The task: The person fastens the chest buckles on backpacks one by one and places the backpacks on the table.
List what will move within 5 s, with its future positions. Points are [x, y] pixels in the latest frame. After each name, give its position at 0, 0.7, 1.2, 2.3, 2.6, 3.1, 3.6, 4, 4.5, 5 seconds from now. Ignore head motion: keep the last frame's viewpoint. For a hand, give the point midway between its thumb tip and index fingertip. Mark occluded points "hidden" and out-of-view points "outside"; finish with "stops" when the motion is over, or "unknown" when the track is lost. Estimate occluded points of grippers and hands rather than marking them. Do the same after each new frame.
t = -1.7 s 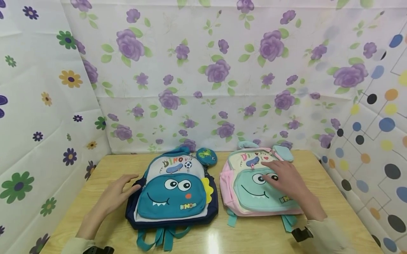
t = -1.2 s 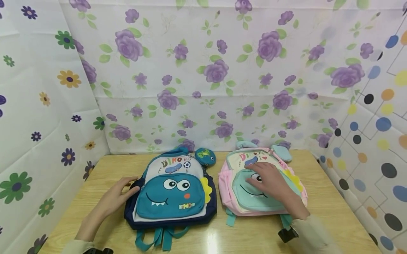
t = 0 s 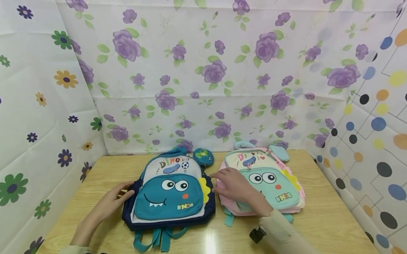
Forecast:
navy and teal dinosaur backpack: [170, 190] [170, 190] [169, 190] [161, 187] [160, 185] [156, 181] [153, 180] [151, 179] [152, 178] [154, 178]
left hand: [134, 184] [135, 186] [136, 185] [129, 172] [128, 166] [128, 158] [133, 151] [139, 148] [147, 144] [160, 147]
right hand: [209, 181] [199, 189] [195, 191] [188, 195] [185, 196] [182, 196] [178, 197] [174, 198] [167, 200] [172, 198]

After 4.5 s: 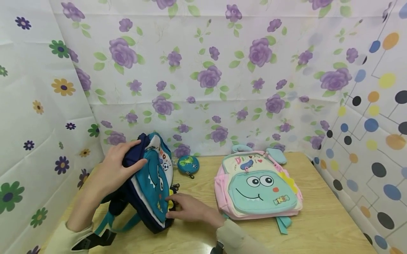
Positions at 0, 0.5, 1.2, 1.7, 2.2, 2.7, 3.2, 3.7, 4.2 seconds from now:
navy and teal dinosaur backpack: [149, 183] [151, 183] [158, 182] [161, 183] [164, 183] [166, 184] [168, 184] [170, 185] [175, 184]
left hand: [143, 149] [156, 151] [167, 148] [172, 150] [175, 149] [179, 152] [182, 153] [187, 156] [197, 165]
right hand: [164, 204] [169, 203] [187, 184] [193, 174] [197, 167] [197, 163] [196, 160] [198, 159] [201, 161]

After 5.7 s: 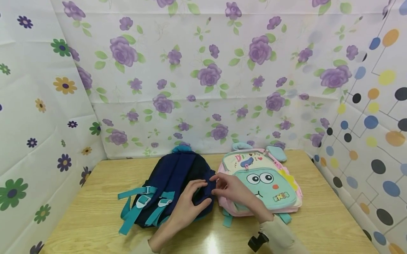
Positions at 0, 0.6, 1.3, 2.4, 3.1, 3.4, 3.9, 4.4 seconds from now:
left hand: [207, 190] [208, 196] [208, 199] [182, 183] [146, 176] [135, 178] [131, 183] [127, 184]
right hand: [208, 184] [208, 193] [209, 196] [205, 190] [200, 187] [196, 185] [185, 187] [177, 189]

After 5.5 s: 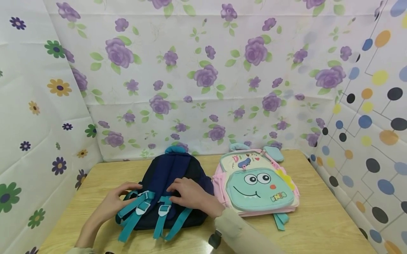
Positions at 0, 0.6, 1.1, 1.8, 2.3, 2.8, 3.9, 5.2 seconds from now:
left hand: [140, 190] [144, 191] [144, 192] [148, 197] [148, 198] [155, 199] [161, 197] [159, 190]
right hand: [168, 193] [163, 195] [167, 198] [165, 198] [170, 201] [175, 200] [177, 195] [174, 188]

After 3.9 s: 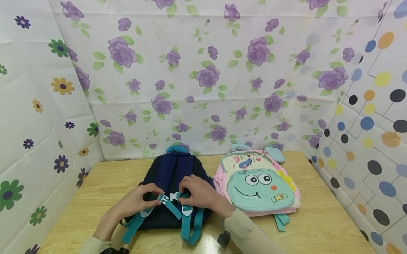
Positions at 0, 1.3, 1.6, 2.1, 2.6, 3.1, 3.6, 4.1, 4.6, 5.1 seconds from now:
left hand: [162, 196] [160, 190] [161, 190] [163, 191] [163, 191] [164, 190] [171, 187] [183, 184] [195, 182] [208, 180]
right hand: [178, 195] [175, 188] [175, 188] [173, 190] [176, 191] [188, 186] [204, 180] [220, 176] [235, 174] [253, 172]

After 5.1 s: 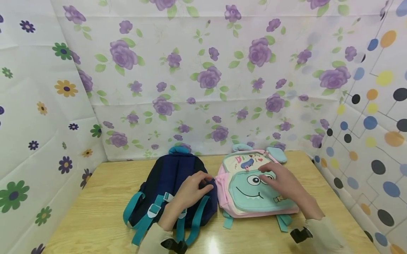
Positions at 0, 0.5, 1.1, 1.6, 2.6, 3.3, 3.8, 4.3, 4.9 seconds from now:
pink and mint dinosaur backpack: [259, 185] [259, 185] [259, 185] [259, 185] [263, 186] [272, 183] [278, 181] [283, 179] [284, 176]
left hand: [210, 181] [220, 182] [231, 187] [235, 190] [239, 192] [247, 192] [252, 192] [257, 193] [258, 193]
right hand: [255, 173] [270, 172] [283, 172] [284, 174] [285, 176] [295, 169] [302, 165] [306, 161] [301, 156]

